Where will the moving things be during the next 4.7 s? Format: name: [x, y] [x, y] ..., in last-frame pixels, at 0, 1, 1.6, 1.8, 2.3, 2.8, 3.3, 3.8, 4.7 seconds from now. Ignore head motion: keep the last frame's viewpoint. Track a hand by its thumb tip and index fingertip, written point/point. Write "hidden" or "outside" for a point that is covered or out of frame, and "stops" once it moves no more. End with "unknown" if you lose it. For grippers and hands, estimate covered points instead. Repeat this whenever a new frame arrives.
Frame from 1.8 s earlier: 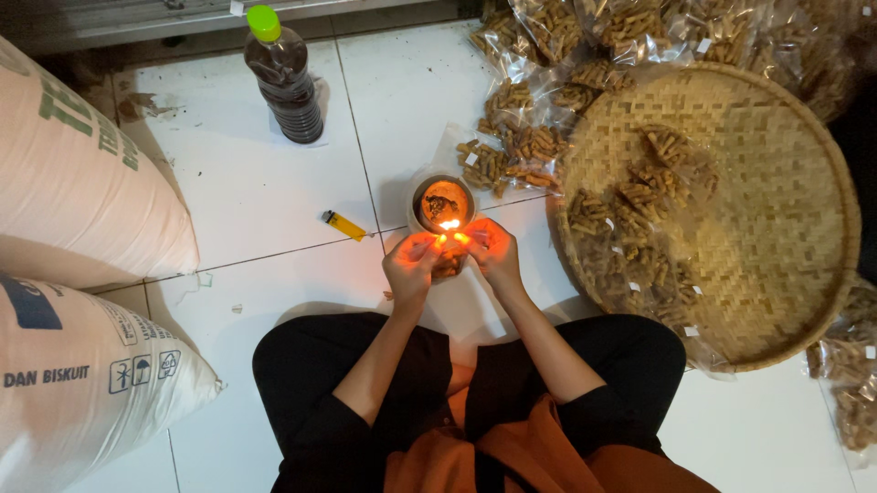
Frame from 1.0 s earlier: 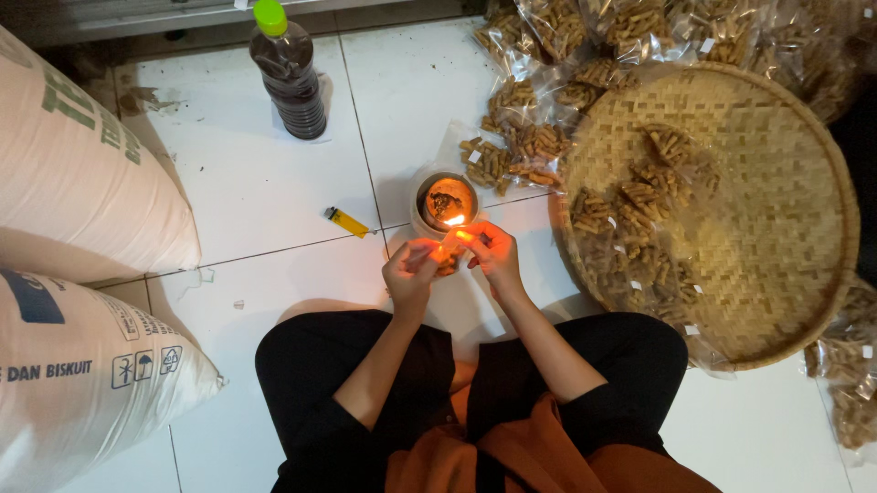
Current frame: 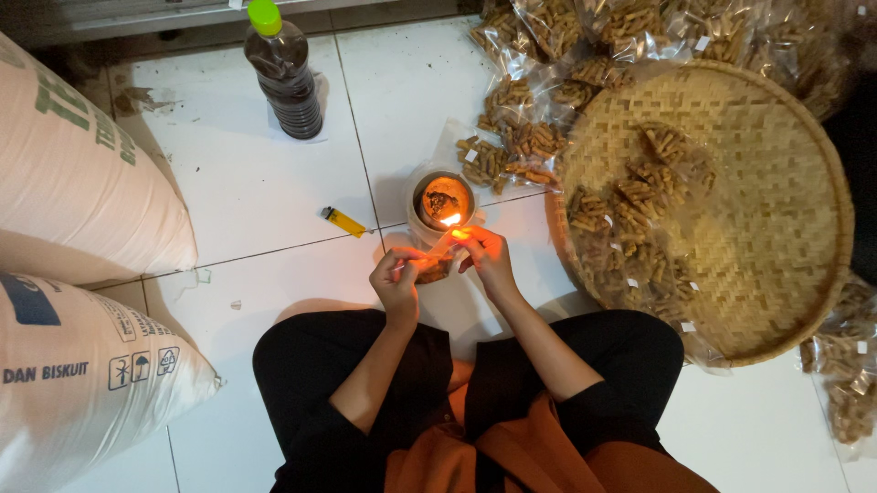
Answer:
clear plastic bag of brown snack sticks: [433, 264] [465, 254] [469, 255] [471, 254] [470, 254] [472, 255] [471, 255] [470, 256] [488, 284]
left hand: [413, 264]/[418, 262] [443, 237]/[441, 240] [447, 240]/[447, 237] [445, 241]/[447, 238] [449, 240]/[448, 239] [449, 242]/[450, 239] [449, 242]/[450, 237] [451, 242]/[453, 239] [473, 267]/[473, 260]
right hand: [460, 234]/[450, 238] [500, 234]/[489, 236] [508, 233]/[498, 238] [510, 232]/[500, 238] [515, 233]/[503, 241] [517, 236]/[509, 245] [518, 237]/[510, 244] [519, 238]/[513, 242] [539, 275]/[534, 276]

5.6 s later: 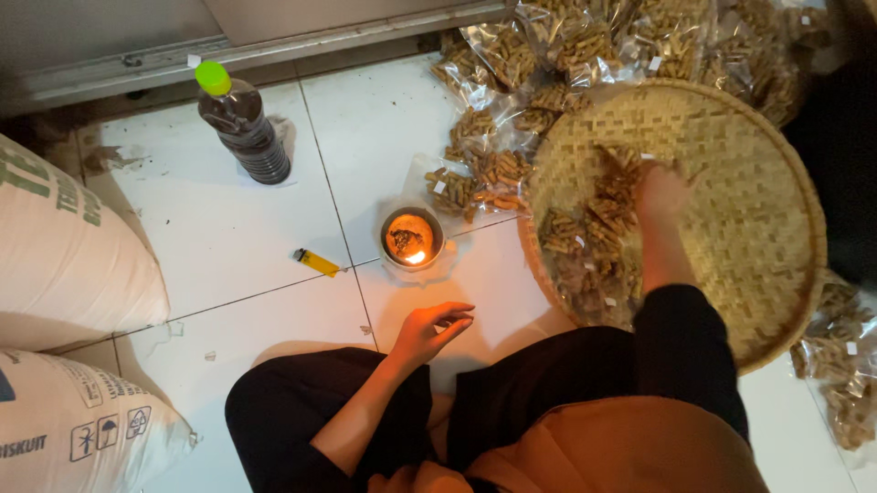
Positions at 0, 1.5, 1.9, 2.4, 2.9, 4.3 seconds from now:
clear plastic bag of brown snack sticks: [623, 168] [447, 320] [440, 323] [434, 294] stops
left hand: [468, 324]/[470, 307] [427, 313]/[421, 293] [395, 287]/[414, 279] [416, 277]/[408, 282] [420, 272]/[390, 259] [415, 280]/[385, 266]
right hand: [649, 170]/[652, 184] [469, 277]/[452, 283] [478, 276]/[466, 278] [460, 267]/[452, 271] [438, 267]/[462, 254] [437, 265]/[444, 260]

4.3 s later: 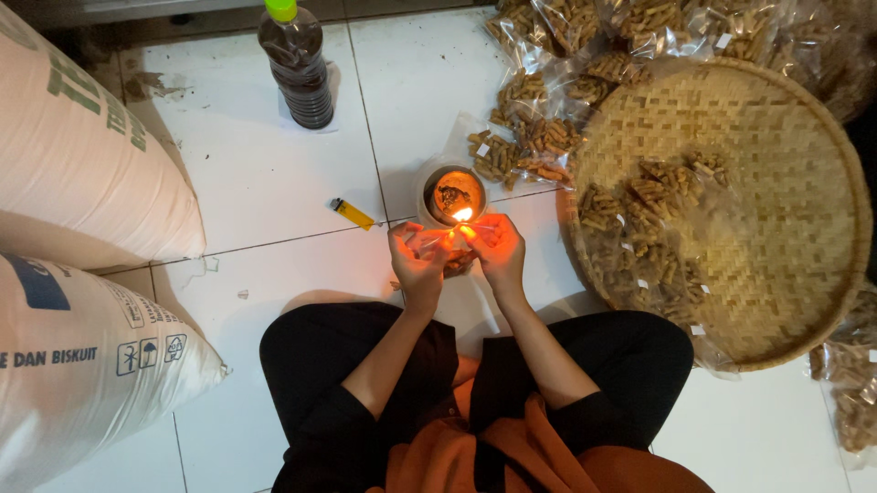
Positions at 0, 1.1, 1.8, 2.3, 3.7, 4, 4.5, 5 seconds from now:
clear plastic bag of brown snack sticks: [455, 256] [448, 257] [442, 260] [443, 260] [476, 257] stops
left hand: [446, 242]/[418, 225] [440, 254]/[412, 240] [428, 257]/[401, 247] [424, 251]/[400, 240] [457, 235]/[456, 234] stops
right hand: [469, 230]/[476, 225] [469, 230]/[465, 228] [463, 230]/[456, 233] [469, 231]/[460, 236] [521, 234]/[512, 236] [524, 233]/[514, 236] [529, 236]/[518, 240] [532, 237]/[521, 241]

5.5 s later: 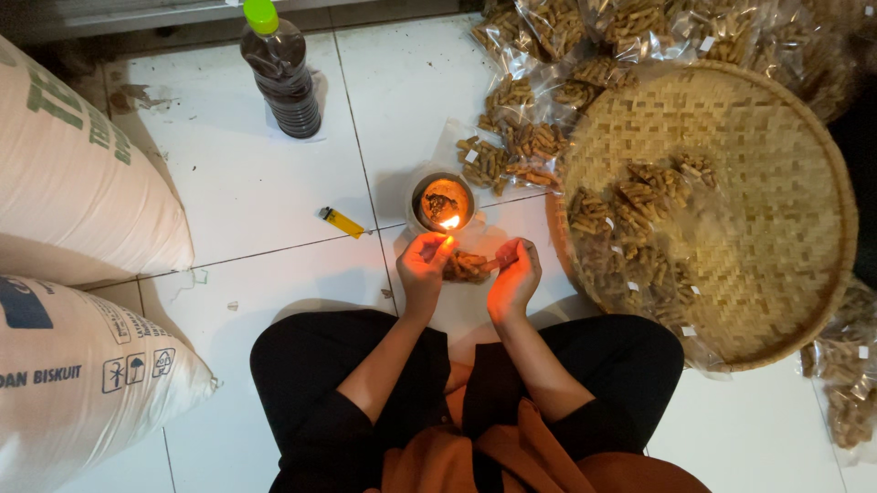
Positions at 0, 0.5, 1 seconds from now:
clear plastic bag of brown snack sticks: [467, 263] [470, 268] [546, 268]
left hand: [449, 243]/[446, 241] [467, 263]/[463, 255] [485, 286]/[463, 249]
right hand: [523, 246]/[512, 247] [475, 259]/[479, 250] [576, 224]/[573, 226]

